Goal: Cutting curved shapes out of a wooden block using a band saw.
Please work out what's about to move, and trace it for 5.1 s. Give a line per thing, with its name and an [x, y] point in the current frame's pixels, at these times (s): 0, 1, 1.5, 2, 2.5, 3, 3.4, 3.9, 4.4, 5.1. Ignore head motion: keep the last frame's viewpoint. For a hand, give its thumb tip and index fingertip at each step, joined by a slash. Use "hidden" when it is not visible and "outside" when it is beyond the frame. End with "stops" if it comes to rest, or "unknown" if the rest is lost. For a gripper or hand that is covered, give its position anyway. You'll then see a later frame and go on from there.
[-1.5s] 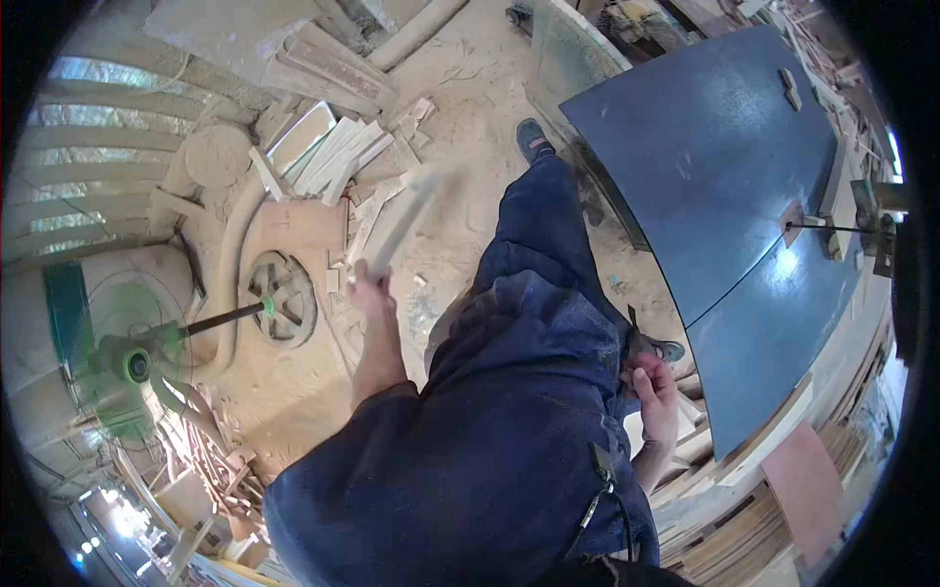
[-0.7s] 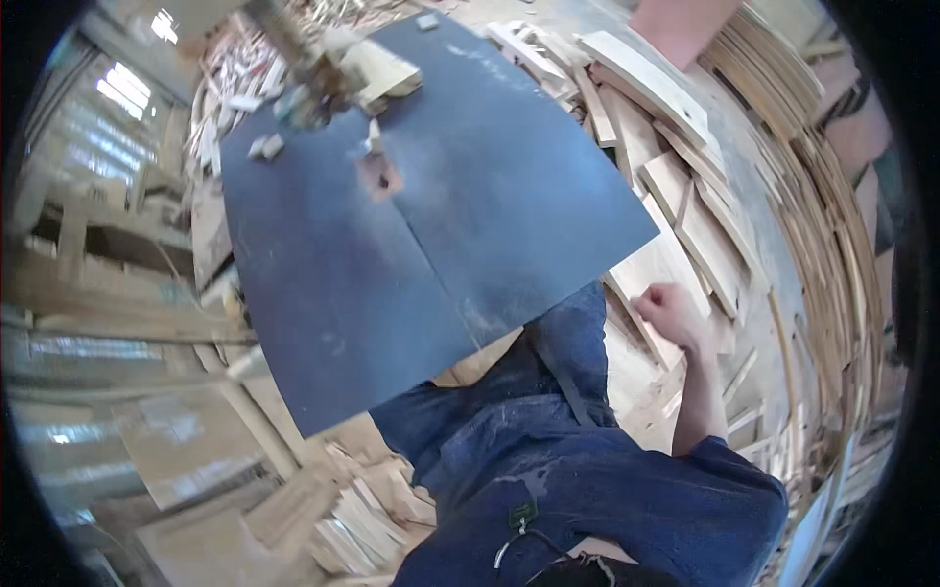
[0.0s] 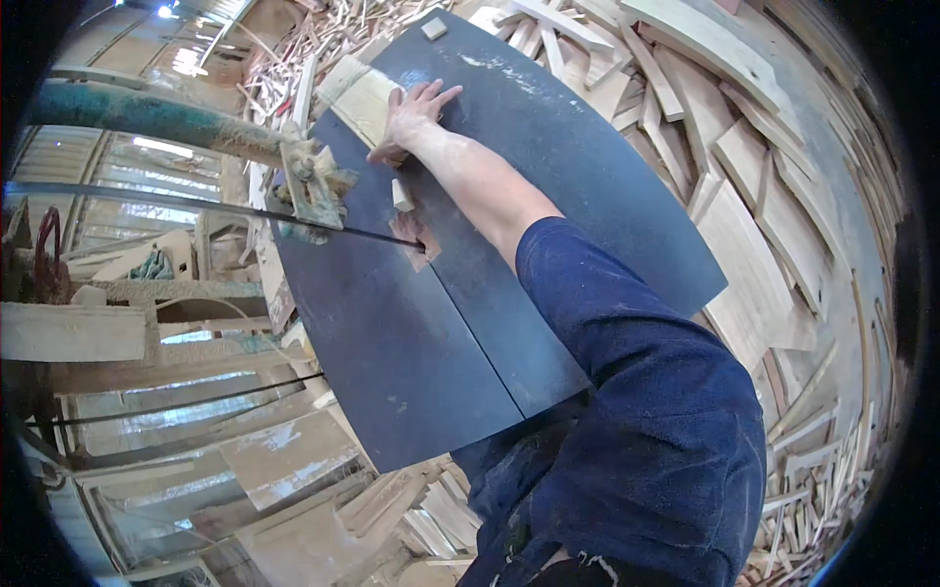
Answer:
wide pale wooden block with pencil lines: [363, 100] [527, 419] [479, 417] [475, 400] [472, 401] [486, 485] [428, 518] [501, 431] [504, 388] [490, 376]
left hand: [375, 445]/[376, 442] [559, 457]/[557, 431] [499, 473]/[474, 444] [497, 464]/[475, 436] [496, 461]/[474, 433] [513, 469]/[483, 451] [467, 492]/[399, 427] [483, 408]/[458, 386] [523, 447]/[525, 426] [507, 434]/[520, 421]
right hand: [379, 162]/[404, 88] [577, 495]/[611, 447] [562, 497]/[556, 459] [567, 484]/[562, 446] [561, 480]/[559, 430] [669, 493]/[646, 455] [767, 506]/[835, 464] [577, 500]/[578, 425] [583, 471]/[578, 401] [572, 467]/[562, 379]

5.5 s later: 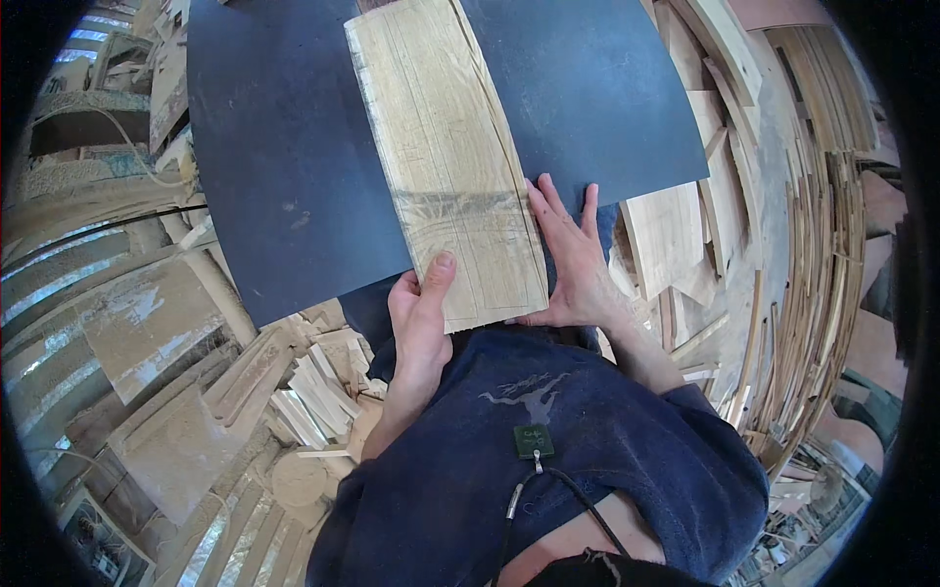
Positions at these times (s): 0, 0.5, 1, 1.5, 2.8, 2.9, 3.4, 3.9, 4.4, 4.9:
wide pale wooden block with pencil lines: [446, 158] [443, 156] [443, 159] [438, 155] [443, 154] [443, 153] [441, 151] [445, 151] [442, 147] [440, 137]
left hand: [443, 256]/[449, 250] [442, 260]/[445, 250] [442, 258]/[440, 248] [438, 252]/[436, 243] [472, 313]/[399, 215] [471, 314]/[399, 215] [471, 309]/[400, 214] [470, 310]/[406, 218] [463, 305]/[401, 209] [465, 300]/[401, 201]
right hand: [515, 315]/[538, 186] [517, 313]/[533, 183] [510, 316]/[527, 190] [502, 315]/[522, 187] [516, 307]/[532, 178] [517, 305]/[533, 177] [519, 303]/[531, 178] [530, 301]/[540, 178] unknown

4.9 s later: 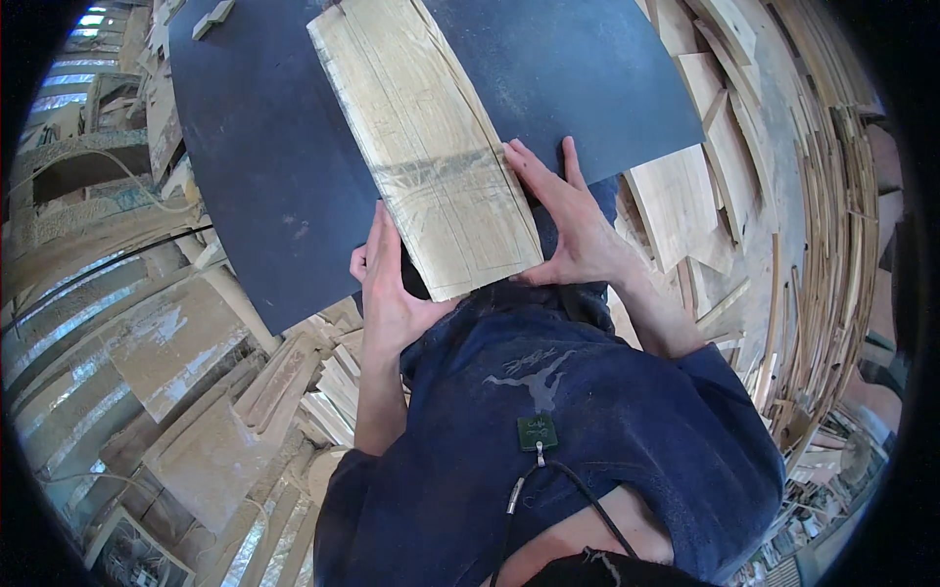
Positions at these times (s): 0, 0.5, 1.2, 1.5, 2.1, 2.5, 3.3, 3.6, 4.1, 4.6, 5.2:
wide pale wooden block with pencil lines: [423, 136] [424, 142] [421, 137] [417, 130] [419, 118] [418, 114] [412, 107] [410, 102] [406, 96] [402, 86] [399, 80]
left hand: [468, 292]/[394, 203] [467, 291]/[391, 204] [464, 287]/[391, 197] [462, 282]/[386, 192] [459, 273]/[386, 179] [456, 266]/[382, 170] [454, 251]/[374, 158] [448, 249]/[371, 155] [445, 241]/[367, 149] unknown
right hand: [514, 279]/[514, 152] [513, 280]/[511, 155] [507, 277]/[509, 146] [513, 267]/[507, 137] [508, 250]/[506, 119] [507, 239]/[500, 115] [497, 229]/[493, 99] [498, 221]/[489, 96] [494, 212]/[484, 88] [490, 203]/[480, 80] [484, 194]/[475, 70]

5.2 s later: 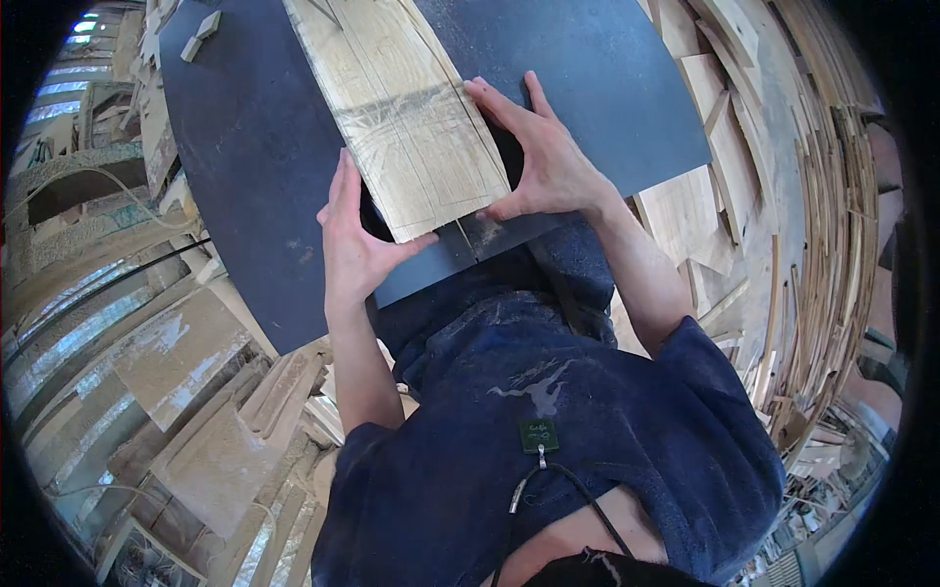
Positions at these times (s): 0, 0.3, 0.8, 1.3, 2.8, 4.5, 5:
wide pale wooden block with pencil lines: [394, 94] [390, 89] [388, 84] [384, 77] [381, 66] [382, 53] [373, 38]
left hand: [436, 241]/[355, 147] [432, 234]/[353, 141] [428, 224]/[350, 133] [423, 215]/[345, 126] [419, 200]/[344, 112] [414, 180]/[346, 93] [407, 161]/[337, 77]
right hand: [484, 210]/[472, 82] [483, 203]/[468, 78] [479, 193]/[463, 69] [471, 183]/[457, 59] [465, 169]/[452, 46] [457, 152]/[444, 34] [448, 128]/[431, 16]

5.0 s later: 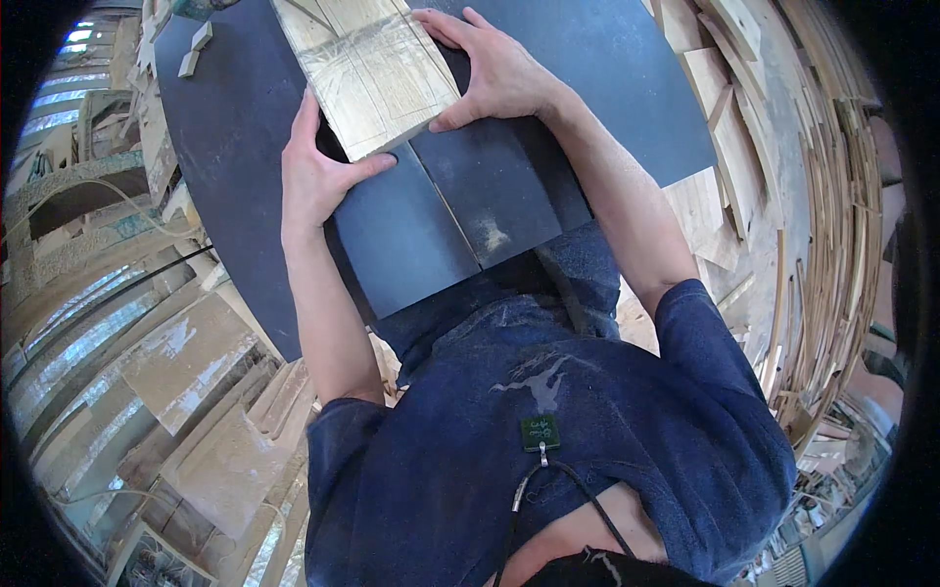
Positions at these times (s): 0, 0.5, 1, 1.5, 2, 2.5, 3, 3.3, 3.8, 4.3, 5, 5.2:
wide pale wooden block with pencil lines: [355, 38] [350, 34] [343, 25] [338, 19] [335, 16] [333, 14] [331, 16] [328, 16] stops
right hand: [436, 124]/[412, 12] [426, 116]/[407, 10] [416, 103]/[398, 0] [410, 94]/outside [406, 86]/outside [397, 77]/outside [391, 70]/outside [389, 64]/outside [387, 58]/outside [379, 54]/outside [375, 47]/outside [373, 48]/outside

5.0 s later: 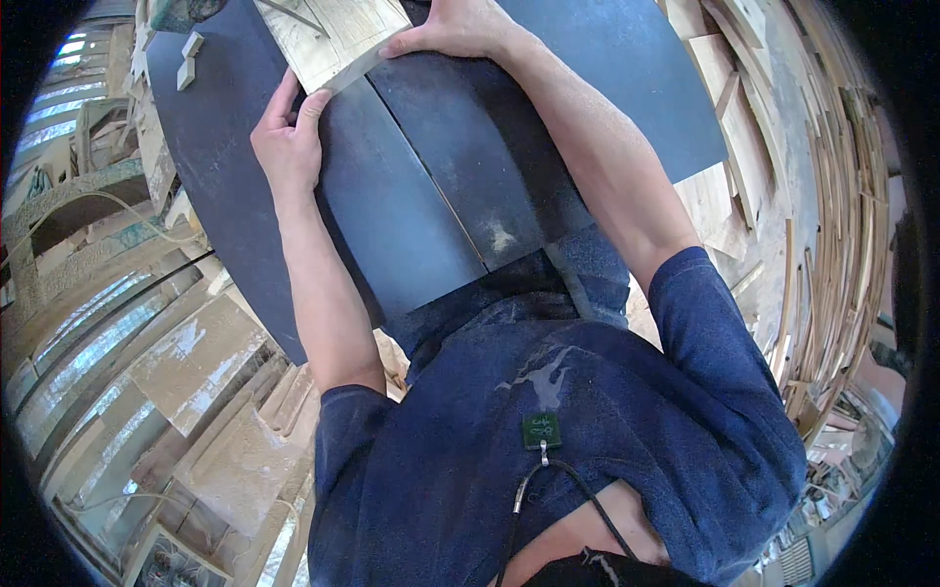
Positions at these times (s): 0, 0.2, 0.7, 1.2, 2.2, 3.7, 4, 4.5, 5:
wide pale wooden block with pencil lines: [327, 13] [327, 13] [327, 16] [322, 16] [316, 7] outside outside [544, 96] hidden
narrow curved wooden piece: hidden hidden hidden hidden hidden [216, 64] [240, 124] [371, 300] [350, 348]
left hand: [325, 89]/[295, 68] [323, 88]/[295, 66] [328, 91]/[298, 68] [323, 83]/[294, 65] [313, 71]/[290, 56] [237, 81]/[209, 98] [294, 196]/[256, 219] [477, 380]/[405, 369] [329, 376]/[314, 323]
right hand: [388, 52]/outside [386, 53]/outside [392, 51]/outside [384, 46]/outside [374, 33]/outside outside [536, 10]/outside [416, 338]/[405, 333] [463, 389]/[431, 361]

